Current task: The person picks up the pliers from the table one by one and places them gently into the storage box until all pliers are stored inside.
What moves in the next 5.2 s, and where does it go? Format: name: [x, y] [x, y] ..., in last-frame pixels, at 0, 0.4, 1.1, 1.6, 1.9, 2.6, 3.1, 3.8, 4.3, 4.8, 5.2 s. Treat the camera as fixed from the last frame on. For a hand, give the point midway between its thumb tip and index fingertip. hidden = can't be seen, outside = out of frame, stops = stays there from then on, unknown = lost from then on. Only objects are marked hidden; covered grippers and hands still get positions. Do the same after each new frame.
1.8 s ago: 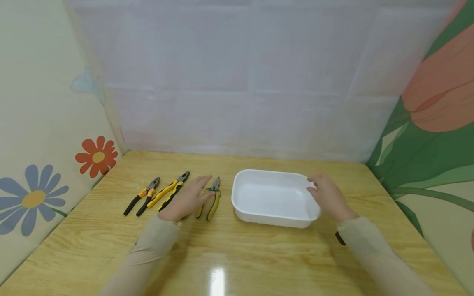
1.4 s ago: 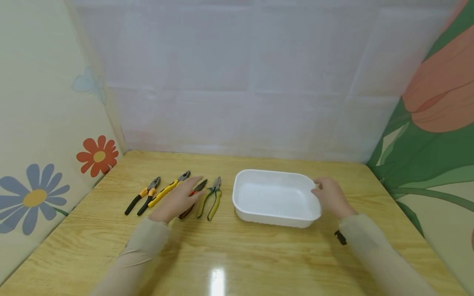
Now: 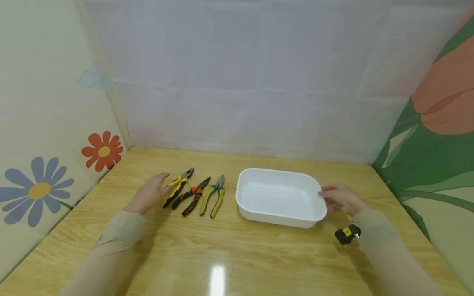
black and orange combination pliers: [152, 189] [152, 189] [152, 189] [152, 189] [152, 189] [152, 189] [151, 187] [151, 185] [153, 173] [160, 171] [166, 171]
left hand: [173, 181] [164, 185] [152, 193] [153, 197] [155, 198] [153, 195] [159, 190] [160, 187] [163, 178] [168, 178] [175, 179]

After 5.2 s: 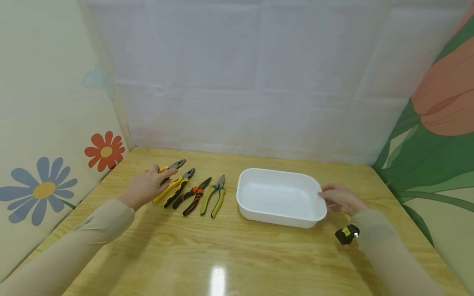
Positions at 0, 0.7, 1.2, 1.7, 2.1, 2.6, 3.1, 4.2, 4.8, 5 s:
black and orange combination pliers: [167, 170] [184, 172] [193, 172] [202, 173] [207, 174] [214, 177] [222, 179] [238, 179] [249, 179] [253, 180]
left hand: [175, 178] [191, 179] [200, 179] [209, 182] [214, 182] [223, 186] [230, 188] [247, 189] [258, 189] [263, 190]

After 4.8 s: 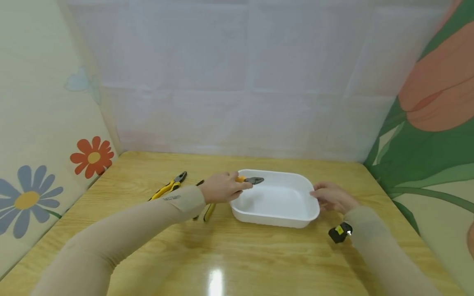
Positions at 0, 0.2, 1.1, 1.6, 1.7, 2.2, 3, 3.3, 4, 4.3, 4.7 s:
black and orange combination pliers: [241, 181] [246, 182] [265, 185] [276, 191] [277, 192] [281, 200] stops
left hand: [251, 191] [256, 191] [272, 194] [284, 200] [285, 202] [289, 208] [286, 210] [287, 201] [272, 188] [266, 188] [255, 187]

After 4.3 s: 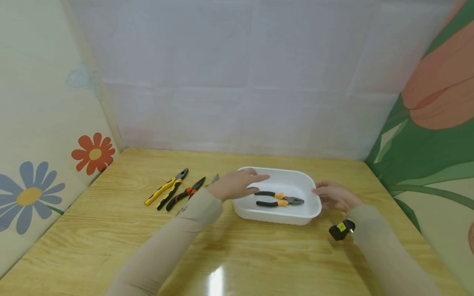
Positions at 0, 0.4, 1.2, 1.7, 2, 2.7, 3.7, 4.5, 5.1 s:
left hand: [268, 186] [257, 185] [239, 184] [227, 185] [219, 185] [203, 184] [180, 189] [172, 195] [175, 193]

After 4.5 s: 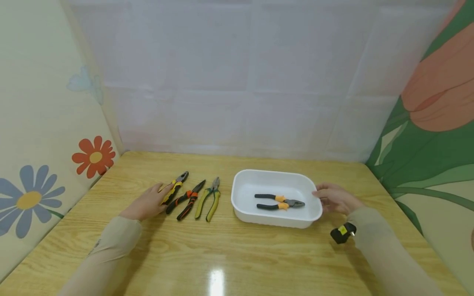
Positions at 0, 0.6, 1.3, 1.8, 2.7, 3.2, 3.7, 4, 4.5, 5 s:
yellow and black pliers: [173, 186] [173, 185] [174, 184] [173, 183] [171, 181] [176, 177] [182, 175] [184, 175] [196, 172] [207, 172]
left hand: [172, 198] [175, 196] [179, 192] [180, 191] [175, 191] [179, 187] [185, 186] [188, 185] [199, 183] [208, 183]

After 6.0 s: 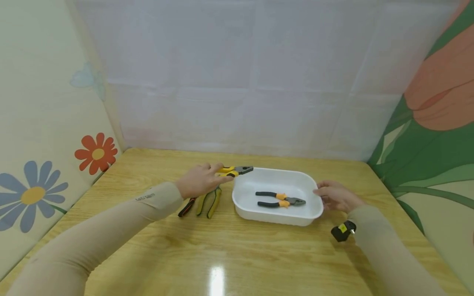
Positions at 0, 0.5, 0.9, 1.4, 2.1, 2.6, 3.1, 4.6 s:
yellow and black pliers: [227, 172] [236, 176] [248, 182] [261, 187] [273, 188] [277, 186] stops
left hand: [230, 182] [237, 186] [247, 190] [261, 195] [273, 193] [279, 193] [285, 193] [278, 190]

